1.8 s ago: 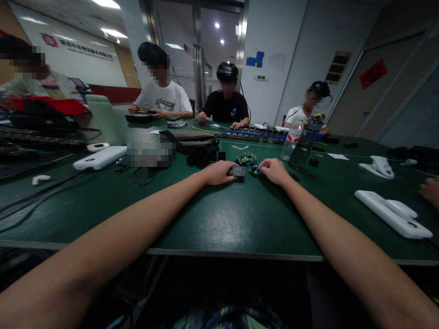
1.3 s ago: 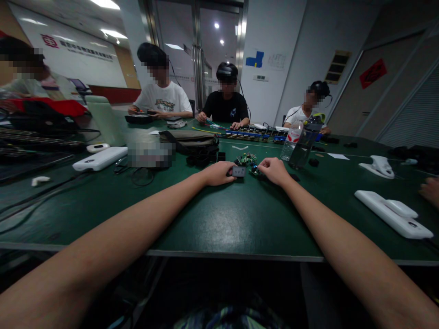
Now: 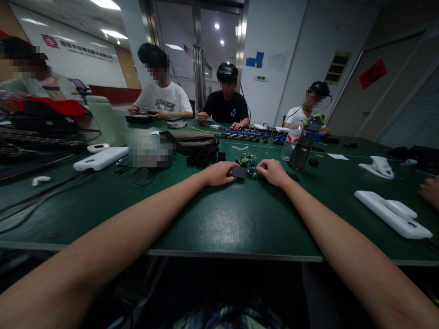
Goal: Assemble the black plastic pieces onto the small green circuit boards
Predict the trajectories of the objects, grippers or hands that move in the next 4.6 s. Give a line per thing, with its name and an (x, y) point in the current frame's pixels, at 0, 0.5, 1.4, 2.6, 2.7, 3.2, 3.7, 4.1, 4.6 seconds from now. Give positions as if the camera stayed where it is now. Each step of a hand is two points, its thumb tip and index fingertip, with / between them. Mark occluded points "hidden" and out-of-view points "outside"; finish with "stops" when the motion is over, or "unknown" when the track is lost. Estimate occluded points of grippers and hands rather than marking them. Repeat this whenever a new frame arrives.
right hand: (257, 168)/(257, 171) (257, 170)/(257, 174) (262, 177)/(261, 175) (253, 179)/(248, 168) (253, 178)/(248, 169) (257, 176)/(251, 170) (256, 174)/(253, 169) stops

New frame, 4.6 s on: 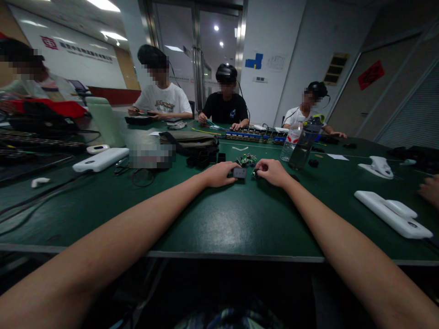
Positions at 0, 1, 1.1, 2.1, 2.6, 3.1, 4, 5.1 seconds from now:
right hand: (259, 173)/(255, 171) (255, 177)/(251, 171) (255, 177)/(251, 171) (254, 175)/(252, 171) (254, 173)/(252, 170) (255, 172)/(252, 168) (248, 178)/(246, 169) (248, 175)/(246, 166)

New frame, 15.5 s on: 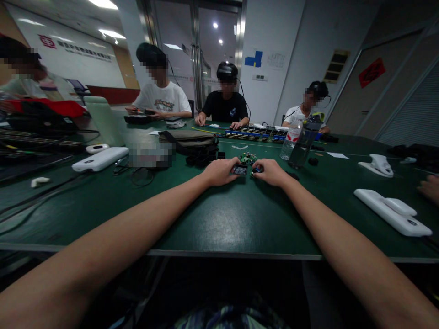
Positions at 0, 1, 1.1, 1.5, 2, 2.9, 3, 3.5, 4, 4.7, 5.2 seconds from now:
right hand: (254, 175)/(251, 169) (250, 174)/(244, 164) stops

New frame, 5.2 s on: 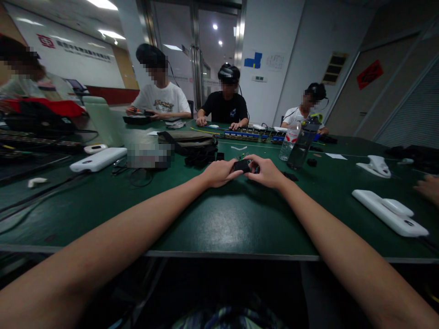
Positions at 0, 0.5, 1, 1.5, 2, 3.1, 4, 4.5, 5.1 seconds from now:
left hand: (242, 172)/(235, 169) (240, 165)/(232, 178) (240, 177)/(238, 166) (237, 177)/(240, 167) (243, 179)/(236, 167) (243, 178)/(236, 168) (239, 178)/(234, 169) stops
right hand: (246, 175)/(242, 163) (246, 177)/(242, 164) (248, 173)/(244, 164) (251, 171)/(244, 165) (245, 173)/(241, 165) (245, 172)/(242, 168) (252, 172)/(249, 165) (255, 176)/(251, 171) (254, 175)/(249, 171)

